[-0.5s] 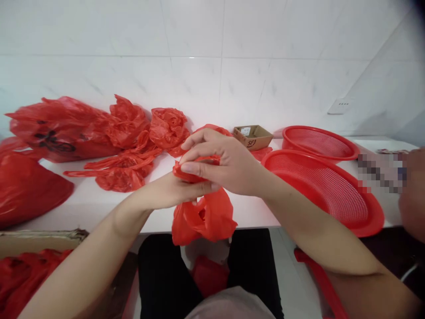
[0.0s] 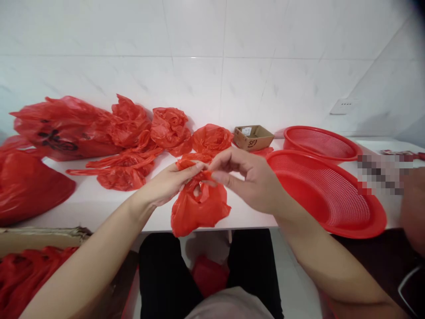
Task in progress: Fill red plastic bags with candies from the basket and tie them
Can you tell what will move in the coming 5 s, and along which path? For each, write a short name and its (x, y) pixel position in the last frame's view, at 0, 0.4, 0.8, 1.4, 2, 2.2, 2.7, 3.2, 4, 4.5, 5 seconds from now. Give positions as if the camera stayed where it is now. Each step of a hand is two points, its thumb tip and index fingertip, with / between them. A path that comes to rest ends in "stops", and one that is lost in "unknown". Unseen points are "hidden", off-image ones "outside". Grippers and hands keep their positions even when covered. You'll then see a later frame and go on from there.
red plastic bag: (199, 202) (207, 207) (208, 211) (207, 206) (212, 201) (211, 197) (211, 196) (210, 195) (184, 195) (124, 188) (117, 179)
left hand: (207, 168)/(206, 183) (197, 189)/(207, 190) (195, 183)/(205, 176) (180, 192)/(184, 199) (195, 188)/(196, 190) (196, 186)/(196, 189) (193, 184)/(192, 186) (181, 189)/(181, 194) (169, 190)/(173, 188) (120, 190)/(122, 190) (129, 188)/(126, 184)
right hand: (213, 175)/(211, 174) (204, 169)/(194, 170) (205, 183)/(205, 189) (231, 174)/(236, 182) (223, 183)/(225, 186) (224, 180)/(226, 182) (230, 176)/(231, 181) (236, 176)/(236, 181) (238, 175)/(241, 178) stops

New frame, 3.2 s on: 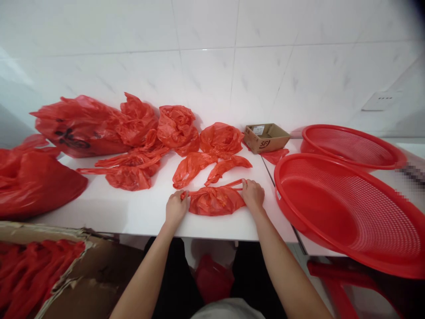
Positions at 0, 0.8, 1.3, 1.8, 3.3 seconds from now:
red plastic bag: (215, 200) (187, 201) (129, 189) (123, 179) (122, 182)
red plastic bag: (227, 165) (227, 165) (227, 165) (227, 165) (220, 199)
left hand: (185, 193)/(185, 197) (171, 197)/(175, 193) (123, 192)/(126, 191) (134, 188)/(131, 184) (215, 183)/(214, 190)
right hand: (244, 180)/(244, 186) (247, 180)/(249, 183) (246, 181)/(248, 184) (245, 181)/(248, 184) (223, 193)/(224, 184)

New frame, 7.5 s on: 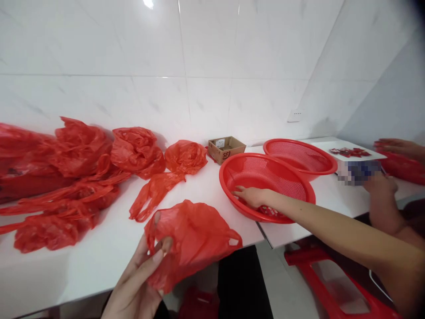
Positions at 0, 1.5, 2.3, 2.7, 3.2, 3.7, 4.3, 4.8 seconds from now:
red plastic bag: (191, 239) (176, 230) (188, 223) (188, 222) (186, 227) (184, 228) (185, 229) (180, 230)
handful of red and orange candies: hidden (203, 220) (203, 211) (203, 211) (203, 211) (203, 211) (203, 211) hidden
handful of red and white candies: (269, 211) (269, 211) (269, 211) (262, 191) (191, 209) (189, 230) stops
left hand: (159, 254)/(149, 223) (146, 246)/(140, 216) (159, 239)/(152, 214) (161, 240)/(153, 215) (160, 236)/(149, 211) (155, 242)/(144, 218) (156, 245)/(145, 221) (158, 242)/(148, 218)
right hand: (248, 207)/(232, 195) (209, 234)/(201, 209) (251, 192)/(247, 179) (261, 193)/(258, 190) (188, 217)/(186, 211) (254, 208)/(248, 198) (250, 210)/(239, 208) (201, 219)/(195, 204)

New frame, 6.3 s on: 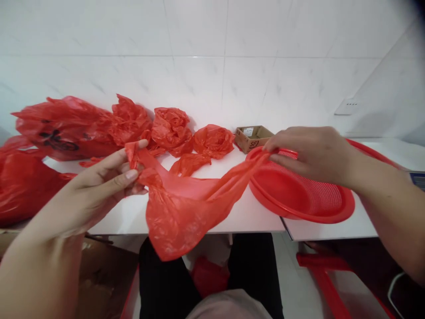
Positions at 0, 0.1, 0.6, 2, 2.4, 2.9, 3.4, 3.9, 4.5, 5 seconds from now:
red plastic bag: (186, 208) (192, 204) (201, 203) (201, 204) (199, 199) (201, 209) (203, 201) (200, 199) (205, 197) (147, 200)
left hand: (137, 171)/(140, 146) (134, 176)/(139, 156) (166, 175)/(173, 145) (193, 188)/(202, 181) (173, 183)/(178, 189) (182, 187)/(188, 190) (191, 184)/(189, 186) (175, 199)/(177, 205) (201, 188)/(200, 181) (157, 192)/(153, 194)
right hand: (267, 159)/(266, 160) (268, 157)/(266, 157) (256, 153)/(245, 153) (202, 185)/(196, 186) (221, 178)/(222, 181) (204, 184)/(206, 187) (214, 180)/(217, 183) (222, 176)/(222, 179) (223, 173)/(222, 175) (224, 175)/(223, 175)

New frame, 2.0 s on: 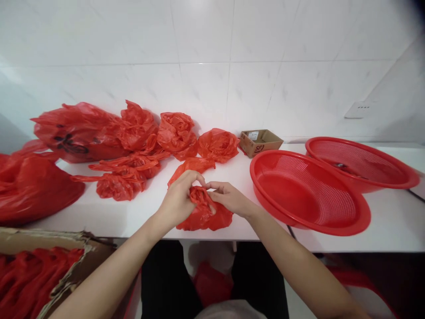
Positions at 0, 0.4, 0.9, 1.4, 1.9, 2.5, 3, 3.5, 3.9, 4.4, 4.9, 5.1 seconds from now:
red plastic bag: (205, 211) (202, 205) (205, 215) (206, 206) (203, 204) (209, 203) (151, 205) (105, 200) stops
red plastic bag: (193, 167) (193, 167) (193, 167) (193, 167) (193, 167) (193, 167) (193, 167) (193, 167) (189, 170) (201, 175) (207, 173) (206, 174)
red plastic basket: (360, 164) (360, 164) (360, 164) (360, 164) (360, 164) (360, 164) (360, 164) (360, 164) (360, 164) (360, 164) (360, 159) (378, 146)
left hand: (197, 195)/(205, 188) (177, 189)/(181, 195) (186, 192)/(191, 195) (194, 188)/(192, 191) (179, 204)/(180, 210) (204, 194)/(204, 186) (161, 197)/(156, 199) (106, 193)/(108, 190) (180, 186)/(180, 179) (202, 194)/(199, 192) stops
right hand: (206, 192)/(199, 193) (225, 183)/(226, 187) (208, 190)/(210, 192) (218, 185)/(221, 188) (226, 181)/(226, 184) (227, 178)/(226, 180) (228, 181)/(227, 180) (226, 182)/(226, 181) (227, 182)/(226, 181) (281, 212)/(276, 210) (358, 174)/(374, 178) (371, 166)/(391, 167)

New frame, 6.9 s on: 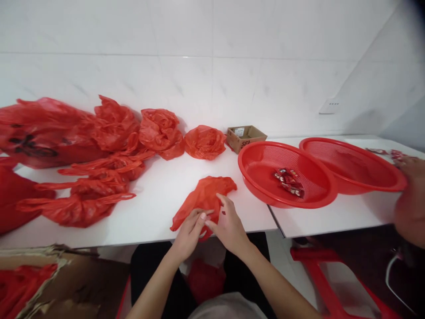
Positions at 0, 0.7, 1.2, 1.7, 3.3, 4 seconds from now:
red plastic bag: (205, 199) (206, 193) (202, 204) (192, 204) (224, 226) (221, 229)
handful of red wrapped candies: (284, 176) (284, 176) (284, 176) (284, 176) (280, 180) (221, 207)
left hand: (204, 215)/(212, 211) (165, 197)/(168, 199) (177, 222)/(183, 217) (200, 211)/(203, 203) (186, 219)/(178, 203) (190, 219)/(192, 201)
right hand: (210, 220)/(217, 195) (240, 201)/(232, 193) (200, 210)/(197, 202) (201, 217)/(201, 213) (271, 175)/(273, 179) (226, 218)/(220, 218)

